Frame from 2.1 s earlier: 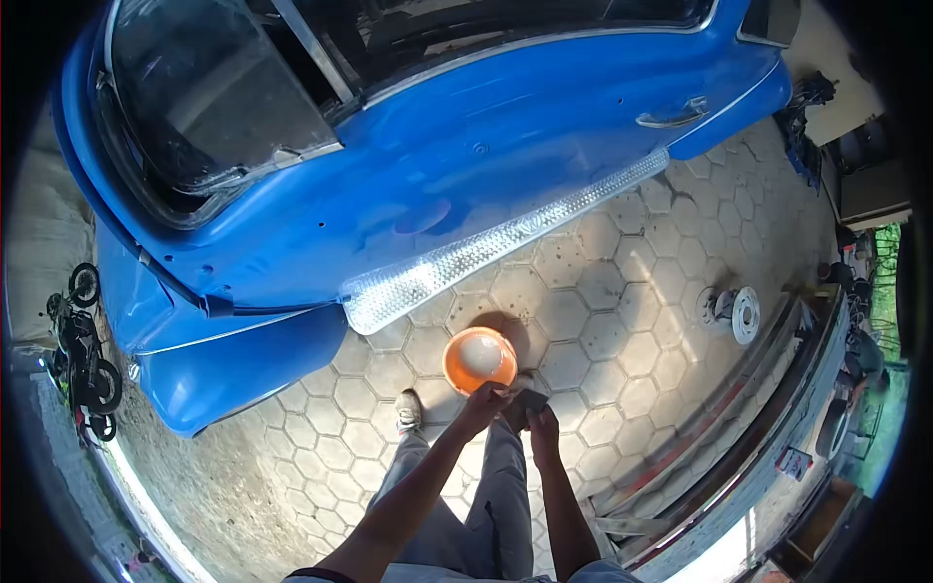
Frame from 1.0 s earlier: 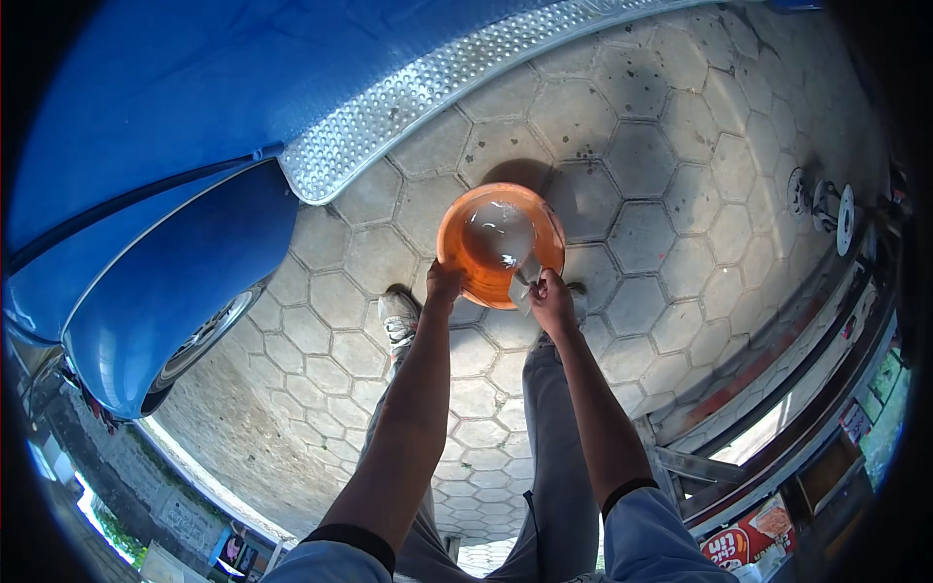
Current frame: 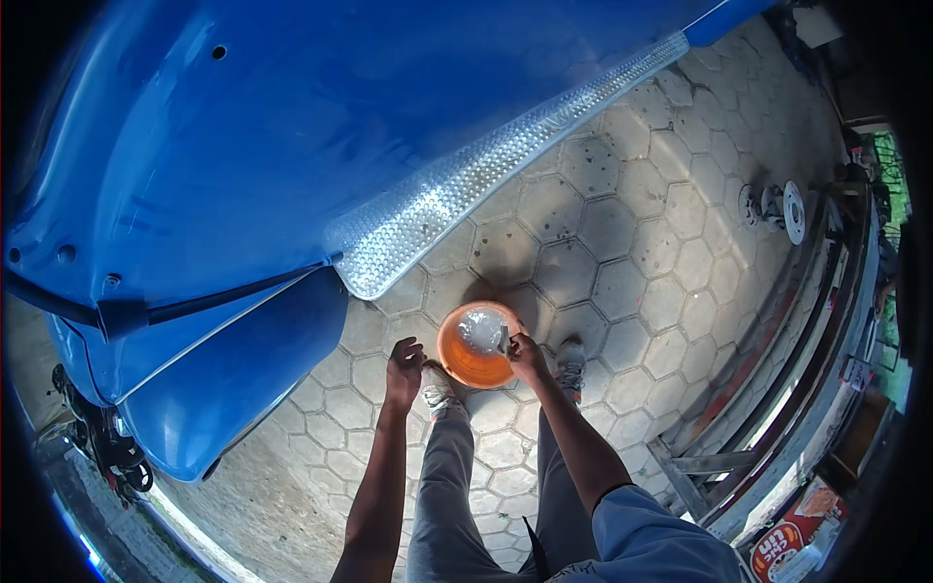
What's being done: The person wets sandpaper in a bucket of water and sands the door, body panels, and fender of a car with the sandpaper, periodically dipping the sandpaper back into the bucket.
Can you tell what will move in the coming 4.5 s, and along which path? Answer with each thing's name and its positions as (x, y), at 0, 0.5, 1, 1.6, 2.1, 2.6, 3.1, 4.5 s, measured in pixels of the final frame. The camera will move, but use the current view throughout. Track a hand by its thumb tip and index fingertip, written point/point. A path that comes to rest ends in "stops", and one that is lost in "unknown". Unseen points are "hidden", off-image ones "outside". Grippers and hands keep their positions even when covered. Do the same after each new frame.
folded gray sandpaper: (504, 343) (509, 140) (531, 120) (557, 107) (544, 93) (410, 184) (345, 190) (334, 142)
left hand: (414, 352)/(413, 337) (172, 145)/(160, 53) (177, 168)/(158, 75) (206, 173)/(200, 85) (228, 155)/(227, 72) (262, 134)/(260, 50) (225, 139)/(230, 46) (224, 137)/(217, 54)
right hand: (506, 348)/(508, 344) (491, 144)/(500, 140) (514, 118)/(509, 112) (532, 106)/(525, 103) (529, 93)/(516, 89) (405, 167)/(394, 165) (371, 182)/(362, 152) (342, 151)/(339, 120)

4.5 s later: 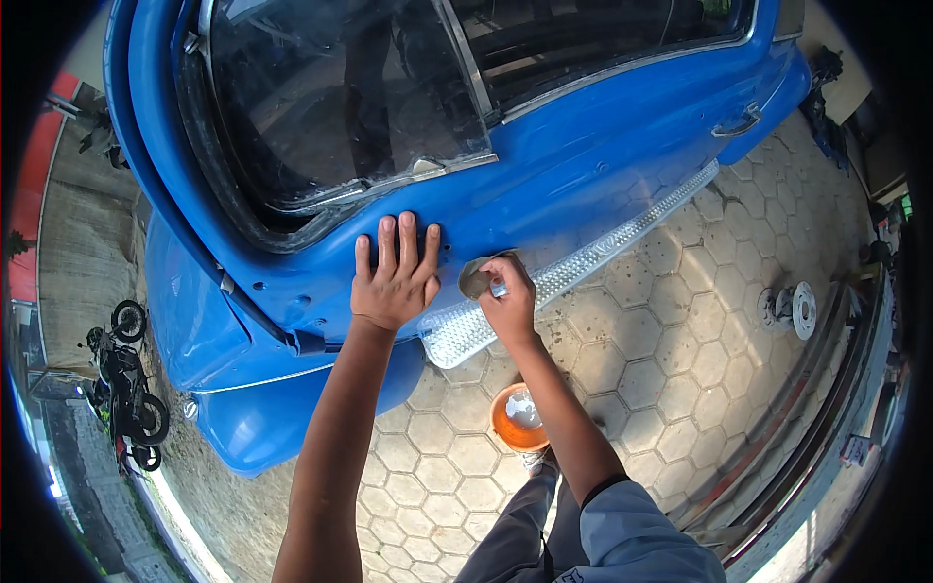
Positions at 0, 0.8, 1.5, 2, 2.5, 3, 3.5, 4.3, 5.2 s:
folded gray sandpaper: (480, 275) (588, 229) (660, 202) (673, 196) (683, 191) (671, 200) (577, 225) (653, 137) (643, 203)
left hand: (428, 265)/(434, 223) (439, 263)/(447, 221) (525, 294)/(503, 256) (513, 264)/(479, 282) (516, 265)/(501, 270) (487, 293)/(495, 286) (390, 345)/(403, 330) (426, 268)/(431, 219) (432, 278)/(434, 233)
right hand: (482, 280)/(485, 266) (561, 231)/(566, 231) (657, 198)/(656, 200) (669, 190)/(669, 192) (680, 184)/(679, 185) (666, 193)/(667, 190) (573, 217)/(579, 203) (636, 168)/(646, 147) (638, 201)/(645, 194)

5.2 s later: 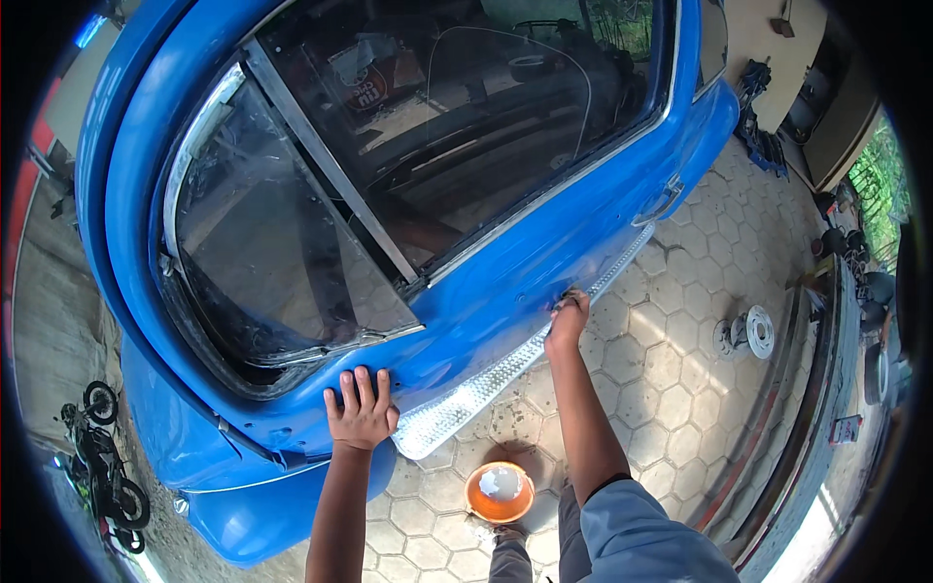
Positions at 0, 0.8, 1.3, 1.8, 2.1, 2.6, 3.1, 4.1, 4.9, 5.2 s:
folded gray sandpaper: (566, 300) (490, 289) (455, 271) (445, 316) (440, 369) (407, 405) (357, 418) (516, 536) (497, 490) (517, 488)
left hand: (383, 402)/(379, 369) (376, 407)/(371, 376) (417, 390)/(383, 378) (341, 450)/(314, 427) (268, 484)/(250, 466) (293, 505)/(288, 489) (298, 508)/(290, 485) (335, 512)/(328, 499) (458, 540)/(460, 532) (457, 537)/(462, 527)
right hand: (561, 300)/(567, 292) (499, 300)/(503, 296) (471, 291)/(469, 281) (440, 344)/(440, 333) (438, 382)/(434, 375) (398, 410)/(406, 400) (350, 424)/(360, 409) (505, 544)/(512, 542) (502, 503)/(501, 493) (506, 491)/(506, 487)

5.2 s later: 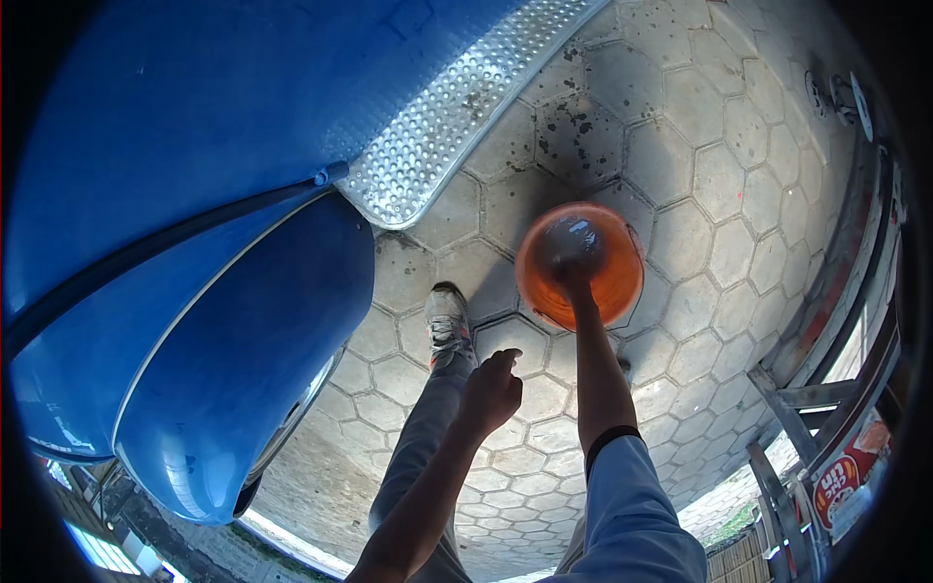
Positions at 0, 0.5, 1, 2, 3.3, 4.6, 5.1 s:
folded gray sandpaper: (569, 262) (553, 304) (588, 298) outside outside outside outside
left hand: (506, 377)/(510, 354) (507, 373)/(509, 354) (510, 396)/(512, 381) (161, 321)/(158, 331) (188, 246)/(214, 222) (73, 248)/(114, 256) (124, 292)/(144, 272)
right hand: (553, 268)/(552, 261) (551, 306)/(556, 294) (592, 309)/(602, 301) outside outside outside unknown

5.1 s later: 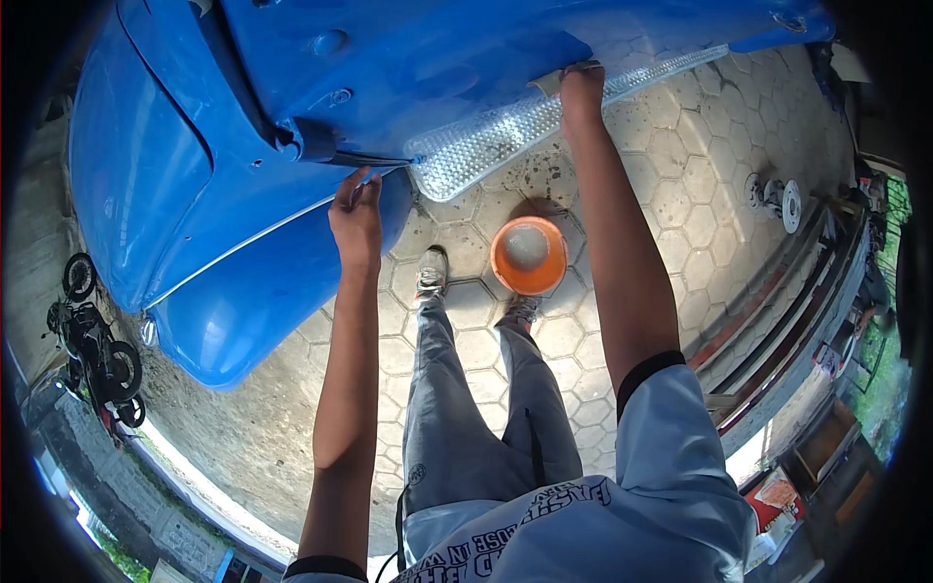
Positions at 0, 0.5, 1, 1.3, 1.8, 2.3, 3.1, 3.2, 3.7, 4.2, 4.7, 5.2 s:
folded gray sandpaper: (560, 77) (530, 93) (471, 115) (461, 99) (451, 99) (389, 149) (561, 59) (435, 70) (421, 65) (408, 61) (484, 23) (529, 96)
left hand: (374, 179)/(367, 175) (365, 184)/(359, 179) (363, 186)/(356, 179) (365, 184)/(360, 176) (355, 184)/(353, 177) (371, 191)/(352, 182) (353, 200)/(345, 188) (318, 222)/(306, 201) (299, 99)/(335, 41) (305, 100)/(335, 64) (317, 92)/(333, 75) (321, 91)/(335, 77)
right hand: (565, 61)/(567, 53) (539, 74)/(543, 69) (479, 108)/(488, 99) (471, 86)/(474, 74) (462, 94)/(465, 80) (403, 141)/(413, 123) (538, 66)/(542, 58) (418, 101)/(419, 84) (373, 86)/(373, 67) (422, 72)/(424, 54) (465, 39)/(487, 20) (514, 114)/(519, 95)

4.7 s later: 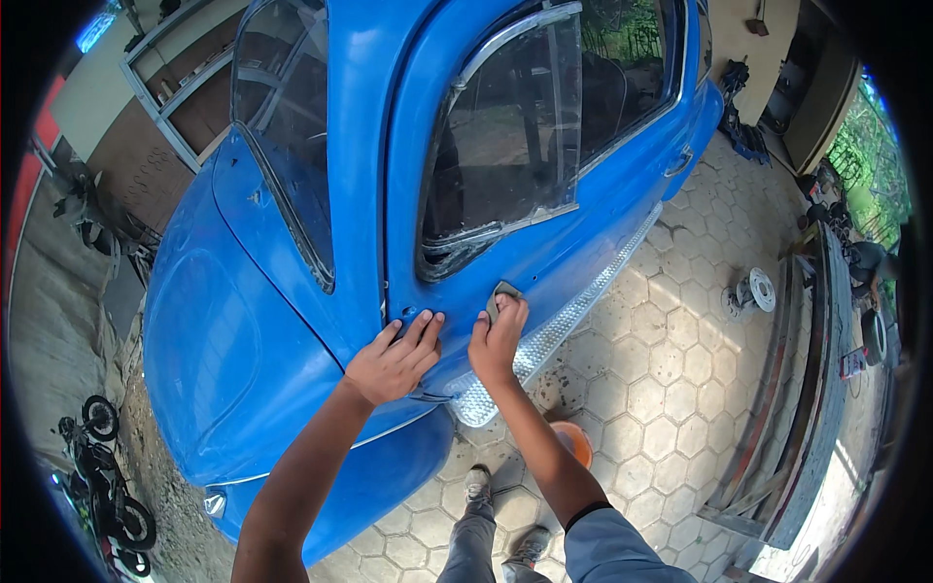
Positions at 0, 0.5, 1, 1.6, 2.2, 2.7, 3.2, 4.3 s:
folded gray sandpaper: (501, 297) (536, 330) (576, 441) (592, 439) (564, 456) (550, 472) (568, 454) (585, 265)
left hand: (424, 353)/(430, 343) (425, 352)/(430, 343) (510, 432)/(508, 403) (570, 475)/(562, 471) (570, 463)/(565, 460) (549, 474)/(546, 471) (560, 458)/(556, 452) (439, 409)/(399, 410)
right hand: (493, 310)/(502, 295) (530, 345)/(530, 332) (573, 449)/(573, 446) (596, 442)/(594, 436) (564, 460)/(564, 457) (549, 476)/(548, 474) (570, 449)/(570, 448) (593, 261)/(583, 264)

